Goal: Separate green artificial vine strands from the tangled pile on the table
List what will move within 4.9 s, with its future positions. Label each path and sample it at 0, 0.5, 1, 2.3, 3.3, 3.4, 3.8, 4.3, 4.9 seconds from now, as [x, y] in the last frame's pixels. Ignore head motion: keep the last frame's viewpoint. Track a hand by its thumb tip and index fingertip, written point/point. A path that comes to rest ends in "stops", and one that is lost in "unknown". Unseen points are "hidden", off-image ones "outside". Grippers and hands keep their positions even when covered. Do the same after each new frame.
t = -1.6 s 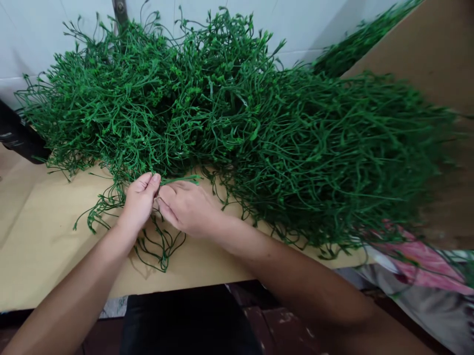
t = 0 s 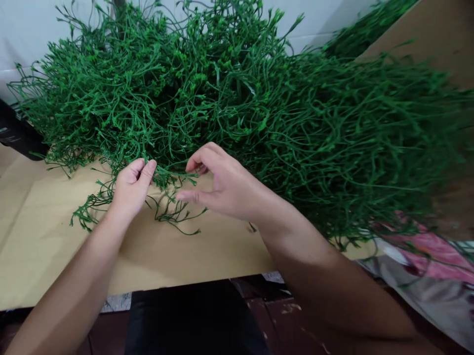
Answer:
long green artificial vine branch: [150, 170] [157, 170] [156, 171] [150, 168] [160, 172] [160, 171] [161, 171] stops
thin green vine strand: [180, 177] [186, 168] [184, 168] hidden hidden hidden hidden hidden hidden
left hand: [160, 160]/[145, 180] [164, 158]/[151, 180] [163, 155]/[152, 178] [158, 162]/[143, 182] [170, 165]/[153, 187] [170, 164]/[154, 186] [174, 167]/[160, 186] [178, 181]/[170, 180] [175, 180]/[168, 182]
right hand: [174, 197]/[187, 175] [165, 179]/[170, 174] [166, 177]/[169, 193] [216, 152]/[214, 156] [176, 175]/[176, 180] [175, 177]/[179, 184] [165, 180]/[177, 188] [174, 172]/[178, 184] [169, 177]/[181, 188]

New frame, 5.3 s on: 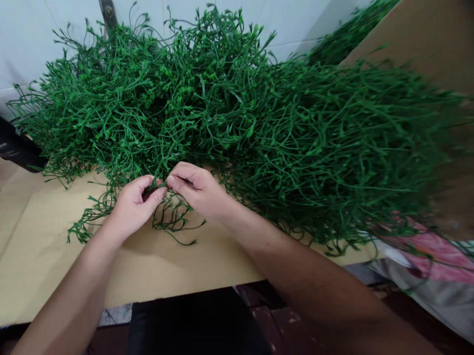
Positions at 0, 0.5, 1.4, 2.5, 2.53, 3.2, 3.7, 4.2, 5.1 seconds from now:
long green artificial vine branch: [156, 183] [157, 185] [152, 194] [147, 199] [147, 199] [128, 188] [129, 185] [128, 182] [198, 153]
thin green vine strand: hidden hidden [187, 221] [182, 224] [182, 223] [289, 135] [401, 42] stops
left hand: [166, 191]/[158, 196] [171, 189]/[157, 201] [165, 201]/[156, 219] [155, 199]/[143, 221] [154, 200]/[141, 222] [131, 173]/[136, 194] [133, 172]/[140, 189] [132, 171]/[142, 179] [163, 188]/[163, 172]
right hand: [167, 179]/[175, 192] [169, 168]/[177, 184] [167, 182]/[181, 203] [167, 217]/[178, 235] [168, 220]/[179, 238] unknown

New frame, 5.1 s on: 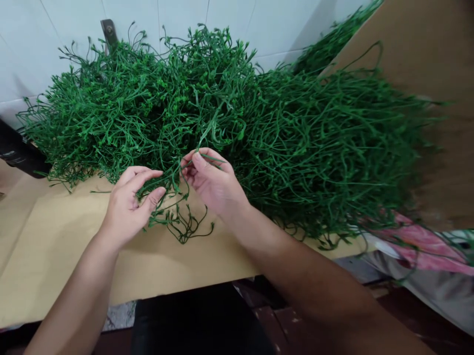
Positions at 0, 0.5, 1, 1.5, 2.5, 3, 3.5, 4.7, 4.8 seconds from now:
long green artificial vine branch: [194, 156] [192, 147] [177, 171] [169, 173] [166, 172] [162, 170] [163, 175] [162, 166] [161, 168]
thin green vine strand: hidden hidden hidden hidden [189, 167] [183, 169] [174, 176] [180, 170] [179, 170]
left hand: [163, 189]/[162, 174] [170, 188]/[169, 176] [171, 185]/[169, 186] [180, 194]/[171, 186] [160, 179]/[162, 191] [164, 180]/[165, 197] [167, 192]/[166, 196] [165, 186]/[167, 190] [164, 186]/[166, 192]
right hand: [192, 156]/[191, 160] [187, 162]/[186, 164] [186, 156]/[179, 168] [185, 156]/[179, 172] [174, 170]/[170, 182] [166, 183]/[170, 184] [158, 187]/[173, 197] [171, 190]/[175, 186] [171, 189]/[175, 186]

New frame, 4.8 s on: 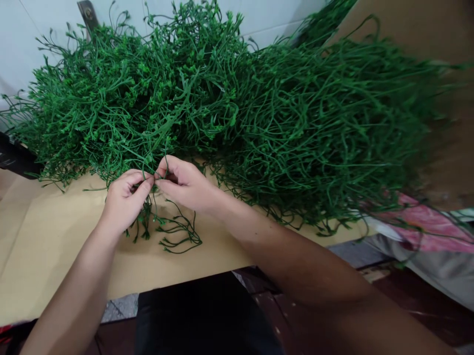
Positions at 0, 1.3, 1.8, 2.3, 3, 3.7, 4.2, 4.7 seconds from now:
long green artificial vine branch: [148, 163] [110, 164] [105, 164] [131, 160] [117, 158] [81, 153] [123, 157] [126, 168]
thin green vine strand: [167, 164] [178, 167] [180, 176] [178, 153] [175, 197] hidden hidden hidden
left hand: [153, 181]/[156, 186] [119, 161]/[134, 168] [113, 160]/[128, 165] [139, 167]/[149, 164] [110, 160]/[121, 164] [101, 164]/[107, 154] [127, 166]/[131, 166] [137, 176]/[135, 173]
right hand: [161, 183]/[163, 180] [142, 179]/[152, 169] [143, 185]/[153, 174] [152, 178]/[157, 166] [152, 204]/[142, 207] [277, 62]/[259, 71] [133, 184]/[131, 168] [140, 174]/[138, 173]

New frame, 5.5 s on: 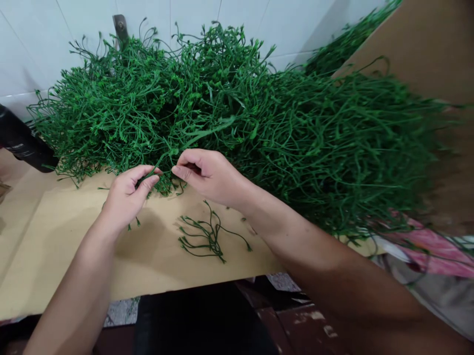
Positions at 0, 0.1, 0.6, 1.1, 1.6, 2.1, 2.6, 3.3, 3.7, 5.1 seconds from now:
long green artificial vine branch: [159, 165] [159, 167] [127, 156] [133, 158] [141, 159] [153, 163] [156, 163] [156, 174] [171, 151] [127, 153]
thin green vine strand: hidden hidden hidden hidden hidden hidden hidden hidden [178, 162] [159, 183]
left hand: [158, 177]/[162, 177] [162, 178]/[168, 180] [129, 157]/[137, 160] [136, 158]/[143, 155] [149, 166]/[151, 161] [156, 165]/[159, 168] [157, 174]/[162, 169] [163, 175]/[156, 189] [155, 178]/[149, 193] [129, 170]/[125, 206]
right hand: [171, 170]/[183, 179] [172, 164]/[187, 173] [332, 56]/[342, 73] [153, 172]/[162, 171] [156, 163]/[156, 169] [157, 175]/[162, 176] [158, 168]/[163, 173] [160, 181]/[161, 184] [158, 173]/[161, 187] [169, 168]/[171, 193]

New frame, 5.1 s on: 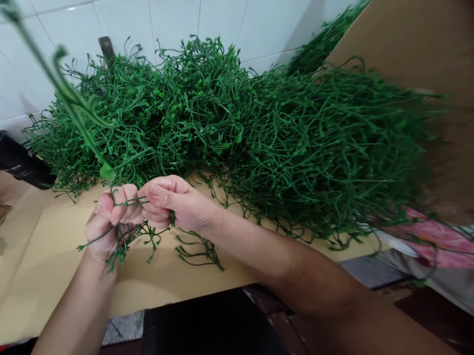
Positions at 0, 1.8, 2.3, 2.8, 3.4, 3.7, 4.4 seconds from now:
long green artificial vine branch: [109, 175] [155, 191] [82, 185] [95, 177] [109, 175] [132, 175] [137, 181]
thin green vine strand: [141, 200] [141, 172] [150, 177] hidden hidden hidden hidden
left hand: [110, 191]/[114, 224] [143, 214]/[155, 226] [74, 163]/[94, 204] [102, 176]/[118, 174] [110, 173]/[140, 170] [144, 182]/[147, 173] [144, 182]/[144, 195]
right hand: [146, 188]/[156, 208] [155, 183]/[156, 201] [126, 192]/[151, 209] [257, 103]/[266, 121] [119, 200]/[141, 203] [137, 192]/[143, 197] [140, 187]/[150, 195]

